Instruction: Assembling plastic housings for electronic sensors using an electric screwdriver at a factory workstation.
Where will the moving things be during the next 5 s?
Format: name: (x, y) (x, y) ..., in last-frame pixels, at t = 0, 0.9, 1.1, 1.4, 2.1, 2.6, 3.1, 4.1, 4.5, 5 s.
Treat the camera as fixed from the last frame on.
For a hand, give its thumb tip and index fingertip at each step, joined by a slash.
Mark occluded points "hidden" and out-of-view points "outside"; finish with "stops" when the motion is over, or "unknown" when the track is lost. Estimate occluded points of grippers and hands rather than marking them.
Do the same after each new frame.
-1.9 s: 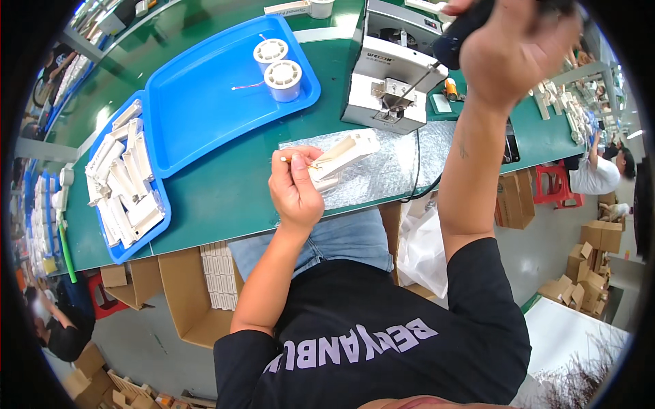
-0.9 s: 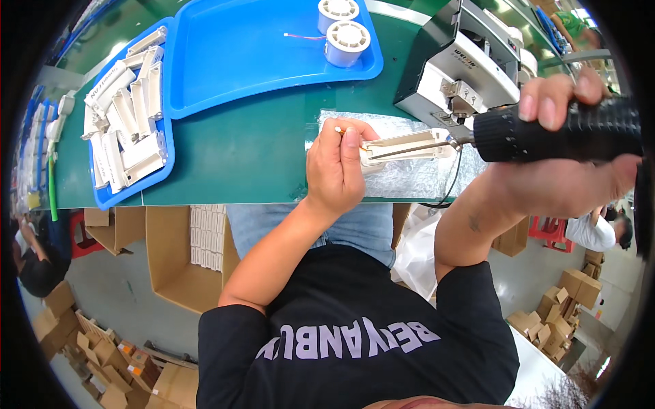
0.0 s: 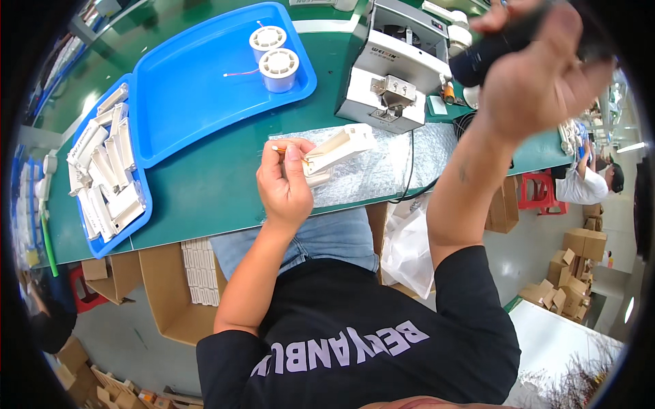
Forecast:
black electric screwdriver: (512, 41) (517, 125) (497, 103) (481, 103) (507, 103) (489, 111) (498, 127) (514, 61) (517, 46) (517, 46)
white fan housing assembly: (331, 153) (349, 158) (348, 160) (351, 162) (343, 160) (346, 162) (346, 168) (162, 17) (197, 16) (197, 16)
white rectangular handle housing: hidden hidden hidden hidden hidden hidden hidden hidden (114, 153) (286, 152)
left hand: (294, 147)/(301, 151) (305, 150)/(311, 154) (305, 152)/(310, 157) (307, 152)/(310, 156) (305, 151)/(308, 156) (306, 153)/(310, 156) (309, 154)/(311, 156) (149, 40)/(157, 34) (125, 164)/(111, 156) (271, 172)/(270, 147)

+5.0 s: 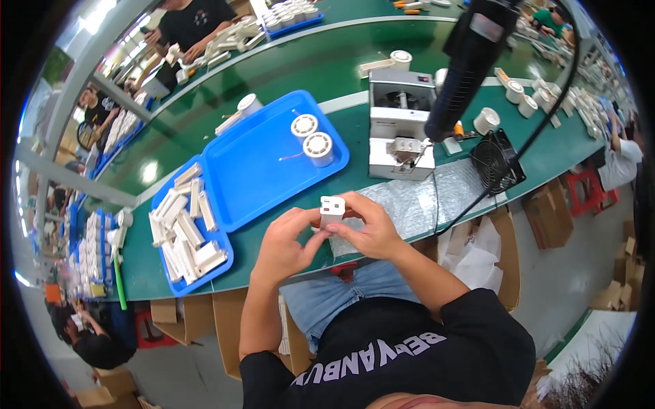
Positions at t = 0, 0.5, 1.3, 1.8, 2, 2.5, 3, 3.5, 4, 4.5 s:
white rectangular handle housing: (332, 212) (368, 205) (388, 188) (388, 192) (394, 194) (391, 204) (375, 209) (359, 215) (356, 206) (365, 209)
white round fan head with wire: (318, 148) (315, 142) (324, 235) (343, 261) (347, 262) (352, 248) (349, 235) (349, 229) (352, 229) (356, 227)
left hand: (323, 227)/(320, 209) (329, 151)/(307, 126) (339, 247)/(327, 210) (351, 271)/(365, 241) (353, 271)/(367, 244) (358, 258)/(364, 234) (360, 247)/(345, 205) (365, 239)/(348, 198) stops
right hand: (331, 233)/(330, 199) (367, 218)/(366, 199) (389, 198)/(387, 173) (393, 201)/(384, 168) (397, 203)/(392, 167) (393, 220)/(386, 183) (370, 229)/(365, 197) (363, 233)/(354, 207) (362, 227)/(350, 202) (364, 228)/(359, 203)

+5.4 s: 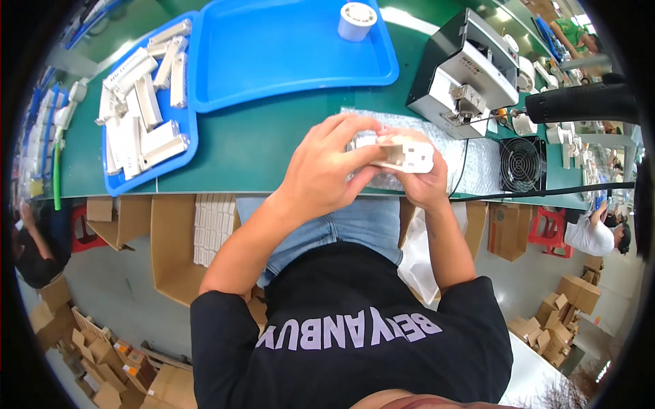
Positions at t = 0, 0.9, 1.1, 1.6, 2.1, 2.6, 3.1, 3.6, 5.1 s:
black electric screwdriver: (583, 104) (583, 104) (591, 115) (575, 78) (580, 141) (553, 101) (563, 101) (563, 71) (591, 105)
white rectangular handle housing: (401, 154) (406, 143) (402, 134) (411, 138) (411, 139) (411, 139) (411, 135) (410, 133) hidden
white round fan head with wire: (368, 155) (378, 162) (376, 157) (382, 158) (379, 156) (382, 159) (381, 158) (381, 158) hidden
left hand: (368, 167)/(378, 152) (365, 134)/(366, 134) (356, 123)/(362, 130) (363, 129)/(368, 137) (363, 126)/(371, 134) (362, 127)/(370, 133) (360, 125)/(369, 135) (363, 124)/(372, 139) unknown
right hand: (384, 166)/(391, 139) (515, 112)/(574, 124) (568, 102)/(607, 113) unknown

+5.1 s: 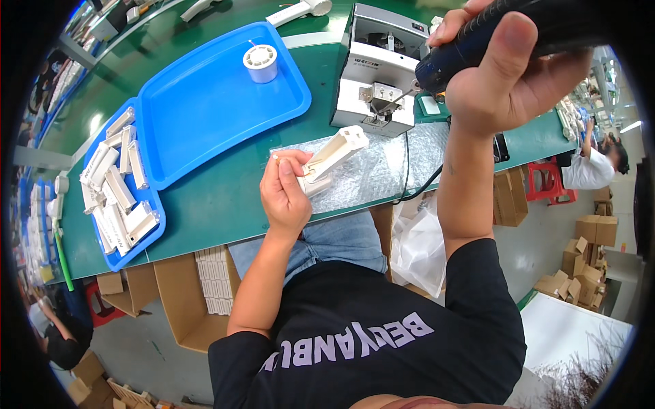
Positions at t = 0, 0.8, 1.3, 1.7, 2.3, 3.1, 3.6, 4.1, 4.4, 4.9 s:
black electric screwdriver: (491, 36) (430, 29) (479, 80) (439, 63) (454, 79) (436, 26) (431, 60) (435, 72) (439, 79) (479, 25)

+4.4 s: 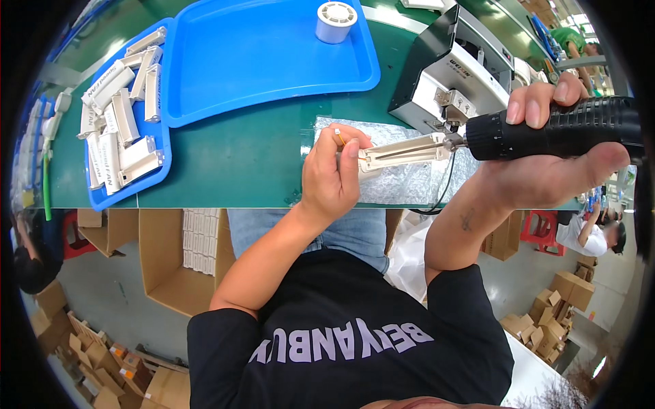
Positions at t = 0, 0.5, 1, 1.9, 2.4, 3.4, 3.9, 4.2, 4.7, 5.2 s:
black electric screwdriver: (553, 128) (595, 105) (594, 123) (590, 105) stops
white rectangular handle housing: (403, 153) (402, 133) outside outside stops
white round fan head with wire: (367, 170) (369, 158) outside outside stops
white rectangular handle housing: hidden hidden hidden (312, 144) (335, 144) (421, 146) (404, 155) (395, 153) (367, 142) (327, 134)
white round fan head with wire: (336, 21) (336, 21) (336, 21) (336, 21) (320, 12) (331, 184) (352, 163) (352, 159) (349, 164) (330, 167)
left hand: (356, 141)/(358, 144) (354, 124)/(355, 130) outside (295, 141)/(293, 102) (336, 27)/outside (319, 200)/(352, 173) (345, 186)/(361, 128) (347, 182)/(362, 133) (345, 183)/(356, 132) (338, 180)/(340, 149)
right hand: (625, 171)/(554, 74) (624, 154)/(584, 65) (579, 117)/(602, 109) (325, 171)/(323, 147) (337, 164)/(348, 141) (411, 164)/(430, 126) (392, 173)/(404, 131) (386, 173)/(395, 130) (369, 166)/(375, 126) (349, 164)/(350, 126)

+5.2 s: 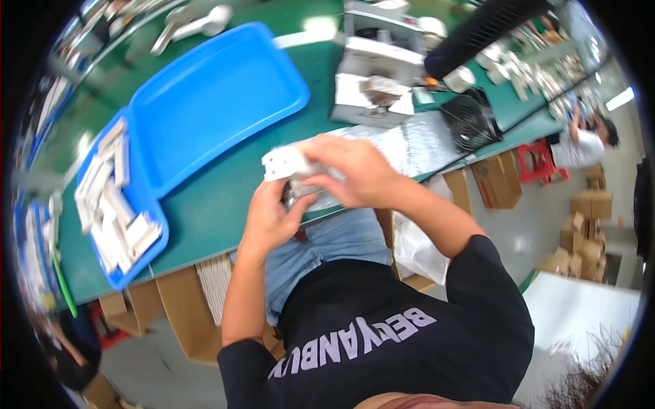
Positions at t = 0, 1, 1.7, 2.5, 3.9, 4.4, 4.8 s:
black electric screwdriver: (486, 29) (486, 29) (486, 29) (478, 11) (436, 68) (482, 61) (514, 35)
white rectangular handle housing: (287, 165) (339, 162) (310, 154) (342, 155) (343, 156) (338, 155) (335, 150)
white round fan head with wire: (301, 190) (311, 179) (313, 172) (325, 179) (314, 178) (319, 184) (320, 179)
left hand: (312, 199)/(304, 172) (320, 190)/(320, 171) (275, 159)/(285, 160) (300, 158)/(301, 156) (293, 157)/(298, 160) (295, 156)/(300, 160) (299, 156)/(303, 158)
right hand: (311, 182)/(298, 151) (334, 177)/(329, 151) (416, 117)/(478, 89) unknown

